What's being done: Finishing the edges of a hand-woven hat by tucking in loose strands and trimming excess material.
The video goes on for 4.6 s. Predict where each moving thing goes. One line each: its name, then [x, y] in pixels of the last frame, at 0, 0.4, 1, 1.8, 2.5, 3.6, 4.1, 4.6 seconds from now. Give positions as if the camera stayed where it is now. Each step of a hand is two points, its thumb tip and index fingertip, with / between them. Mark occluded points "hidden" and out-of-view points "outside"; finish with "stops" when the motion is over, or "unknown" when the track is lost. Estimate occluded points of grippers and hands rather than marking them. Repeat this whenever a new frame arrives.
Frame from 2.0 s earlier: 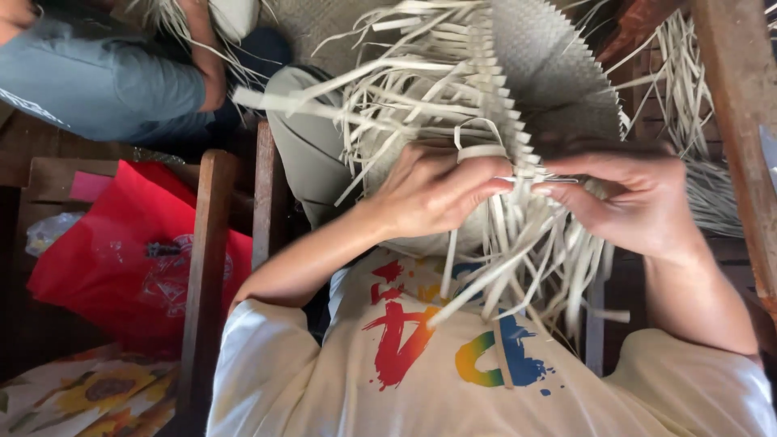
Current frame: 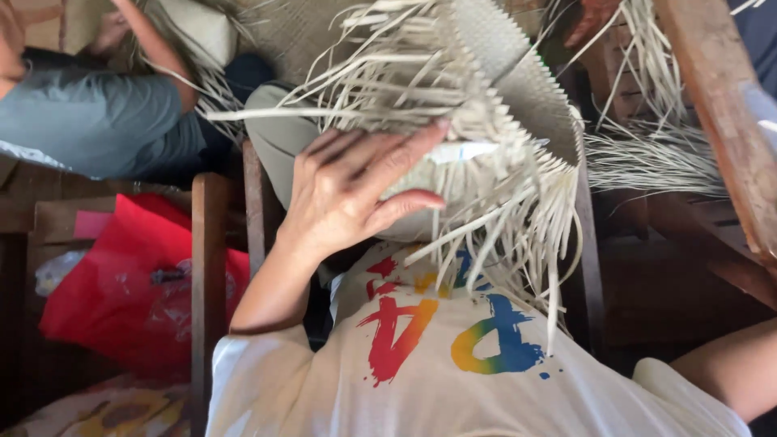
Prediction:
large knife with blue handle: hidden [643, 108] [455, 83] [478, 90] [469, 97] [431, 60] outside [717, 116]
small white-handled wire threading tool: [467, 152] [467, 152] [467, 152] [467, 152] [467, 152] [467, 152] [467, 152] [478, 133]
left hand: [449, 201]/[436, 130] [551, 183]/[567, 125] [433, 93]/[455, 102] [494, 97]/[504, 92] [516, 110]/[499, 123] [289, 256]/[390, 67] [421, 136]/[418, 134] [452, 148]/[454, 140]

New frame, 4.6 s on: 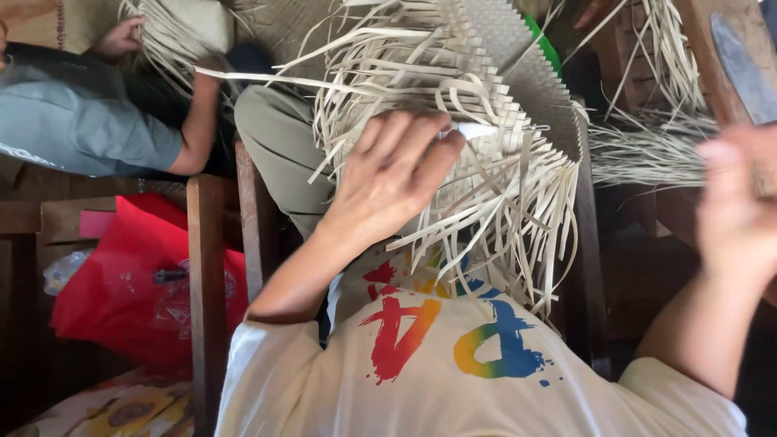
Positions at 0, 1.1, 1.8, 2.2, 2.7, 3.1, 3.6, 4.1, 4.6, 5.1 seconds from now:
small white-handled wire threading tool: [476, 130] [468, 140] [469, 145] [465, 144] [469, 142] [478, 149] [476, 150] [476, 152] [472, 155] [474, 174]
left hand: [450, 145]/[450, 138] [438, 161]/[489, 130] [427, 170]/[479, 145] [425, 172]/[473, 150] [438, 169]/[475, 148] [439, 177]/[483, 159] [443, 179]/[486, 154] [446, 178]/[487, 153] [473, 161]/[485, 149] [430, 180]/[473, 168]
right hand: [668, 142]/[670, 158] [568, 150]/[558, 135] [553, 148]/[579, 139] [563, 179]/[588, 153] [538, 143]/[552, 137] [667, 80]/[666, 80] [561, 128]/[558, 120] [554, 139]/[550, 132] [543, 168]/[527, 162] [508, 181]/[520, 148]

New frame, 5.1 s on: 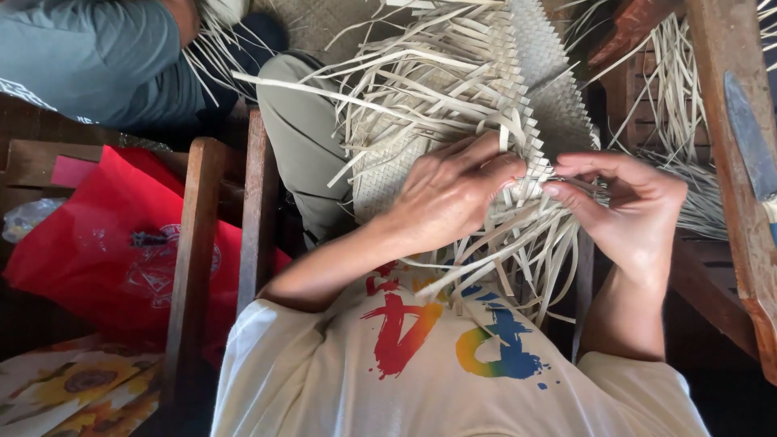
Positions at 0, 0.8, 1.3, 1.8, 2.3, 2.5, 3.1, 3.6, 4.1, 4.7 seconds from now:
small white-handled wire threading tool: [500, 180] [483, 184] [485, 188] [486, 191] [491, 189] [491, 188] [493, 189] [505, 197] [516, 194] [510, 174]
left hand: [464, 177]/[513, 172] [441, 194]/[516, 178] [500, 241]/[508, 215] [484, 180]/[506, 177] [464, 185]/[503, 181] [465, 189]/[501, 185] [473, 185]/[506, 182] [479, 193]/[516, 189] [533, 194]/[556, 173] [536, 179]/[536, 158]
right hand: [542, 191]/[561, 160] [524, 196]/[543, 178] [522, 194]/[538, 186] [573, 198]/[578, 187] [571, 196]/[594, 190] [578, 177]/[593, 189] [570, 210]/[581, 188] [587, 189]/[609, 186] [575, 210]/[571, 221] [541, 197]/[554, 170]

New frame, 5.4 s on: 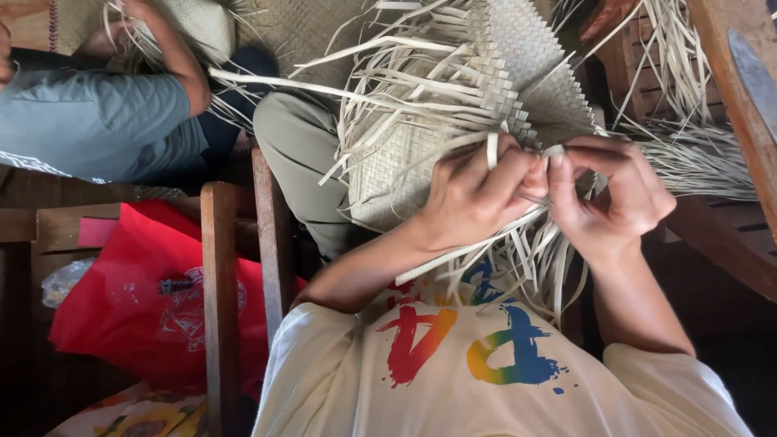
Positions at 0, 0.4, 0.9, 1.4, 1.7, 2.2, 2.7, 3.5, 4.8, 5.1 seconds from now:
woven straw hat with loose strands: [480, 121] [482, 123] [479, 122] [475, 126] [479, 130] [480, 133] [494, 132] [491, 124] [483, 139] [480, 144]
small white-handled wire threading tool: [520, 186] [506, 186] [500, 157] [489, 162] [451, 147] [441, 156] [459, 178] [475, 176] [506, 188] [500, 192]
left hand: [532, 161]/[521, 173] [524, 163]/[520, 163] [482, 143]/[500, 134] [453, 164]/[483, 136] [429, 159]/[460, 137] [416, 156]/[430, 156] [440, 171]/[452, 152] [482, 176]/[491, 153] [502, 178]/[512, 171] [493, 185]/[508, 172]
right hand: [560, 148]/[570, 157] [560, 146]/[565, 147] [546, 163]/[540, 158] [538, 158]/[560, 157] [537, 168]/[553, 153] [533, 184]/[548, 157] [546, 171]/[563, 168] [543, 190]/[552, 185] [542, 198]/[562, 175] [541, 202]/[555, 183]

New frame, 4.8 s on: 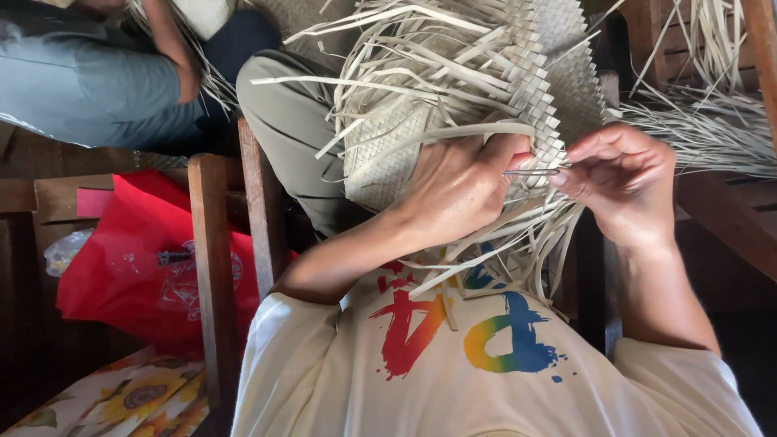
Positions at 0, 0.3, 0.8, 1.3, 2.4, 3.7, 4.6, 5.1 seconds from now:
woven straw hat with loose strands: [486, 115] [482, 120] [481, 125] [485, 120] [449, 127] [457, 102] [494, 99] [520, 104]
small white-handled wire threading tool: [507, 171] [502, 174] [496, 188] [474, 176] [422, 198] [449, 129] [362, 67] [460, 89]
left hand: [504, 159]/[515, 152] [494, 166]/[511, 153] [469, 175]/[491, 167] [491, 169]/[485, 162] [421, 240]/[400, 188] [487, 139]/[460, 135] [402, 55]/[410, 88] [460, 73]/[452, 108]
right hand: [548, 181]/[571, 156] [547, 185]/[564, 164] [540, 189]/[554, 169] [546, 192]/[554, 172] [485, 239]/[459, 200] [544, 145]/[544, 98] [603, 102]/[612, 93] outside

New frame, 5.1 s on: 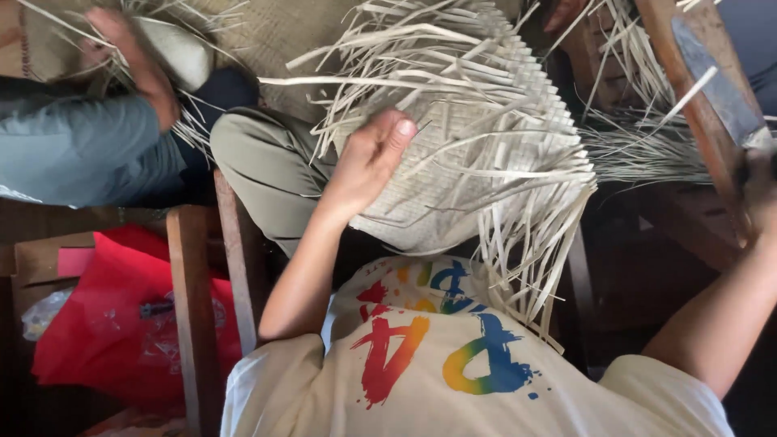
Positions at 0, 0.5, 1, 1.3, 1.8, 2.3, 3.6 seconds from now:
woven straw hat with loose strands: [474, 140] [474, 140] [474, 140] [441, 134] [428, 163] stops
large knife with blue handle: [728, 100] [606, 122] [348, 169] [188, 255] [416, 249] [423, 118] [438, 130]
small white-handled wire threading tool: [407, 134] [383, 207] [396, 216] hidden hidden hidden [422, 128]
left hand: [403, 121]/[404, 150] [414, 155]/[429, 173] [385, 169]/[409, 177] [328, 243]/[304, 228] [370, 268]/[380, 270] [463, 121]/[470, 89] [471, 103]/[468, 128]

